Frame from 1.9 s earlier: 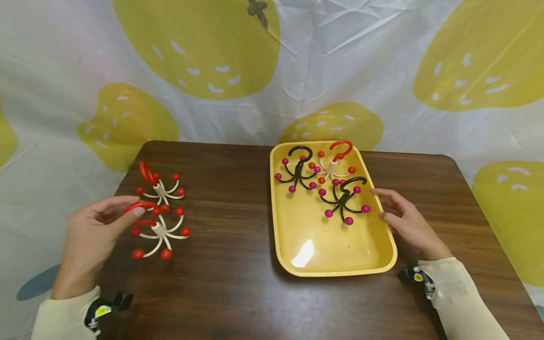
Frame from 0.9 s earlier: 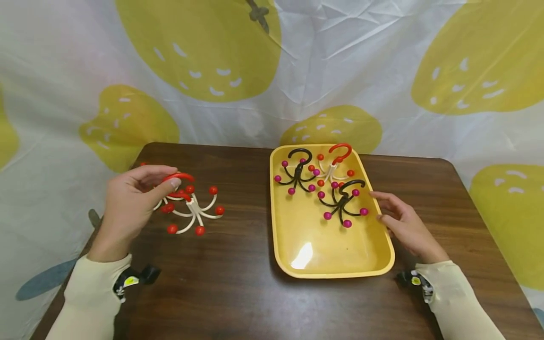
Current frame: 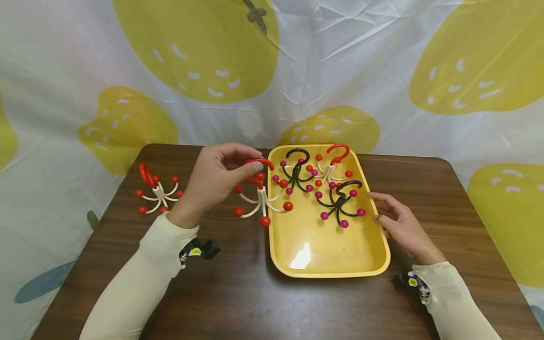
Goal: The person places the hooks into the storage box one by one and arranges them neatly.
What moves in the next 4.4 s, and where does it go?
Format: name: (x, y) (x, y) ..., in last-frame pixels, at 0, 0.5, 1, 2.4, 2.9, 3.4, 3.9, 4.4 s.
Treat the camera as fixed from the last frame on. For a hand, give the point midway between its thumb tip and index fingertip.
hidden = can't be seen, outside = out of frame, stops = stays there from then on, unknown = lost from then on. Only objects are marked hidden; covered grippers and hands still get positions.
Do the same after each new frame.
white multi-prong hook with red top: (262, 194) (293, 197) (302, 202) (299, 209) stops
left hand: (266, 163) (299, 166) (312, 178) (312, 189) (310, 185) (300, 177) (280, 168) (260, 163)

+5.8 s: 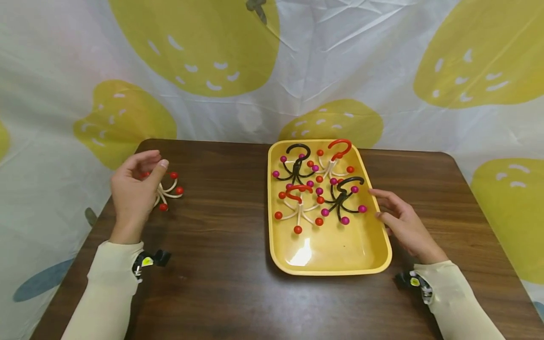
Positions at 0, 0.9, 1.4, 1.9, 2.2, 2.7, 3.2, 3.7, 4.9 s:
white multi-prong hook with red top: (160, 189) (160, 189) (158, 187) (158, 188) (158, 187) (158, 186) (160, 185) (165, 188) (196, 193)
left hand: (174, 157) (149, 162) (152, 161) (154, 161) (153, 161) (153, 158) (155, 157) (160, 159) (192, 163)

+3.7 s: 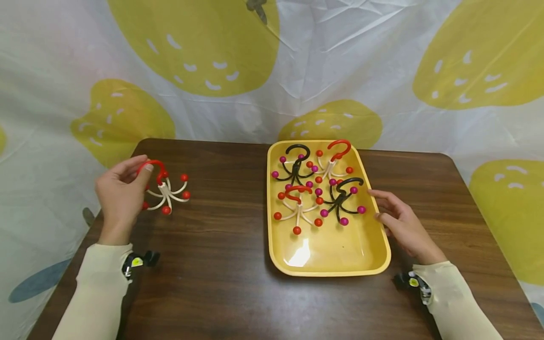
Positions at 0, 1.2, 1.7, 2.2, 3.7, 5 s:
white multi-prong hook with red top: (164, 188) (195, 193) (220, 198) (247, 205) (340, 232) (348, 246)
left hand: (159, 159) (191, 163) (221, 170) (255, 178) (361, 207) (372, 224)

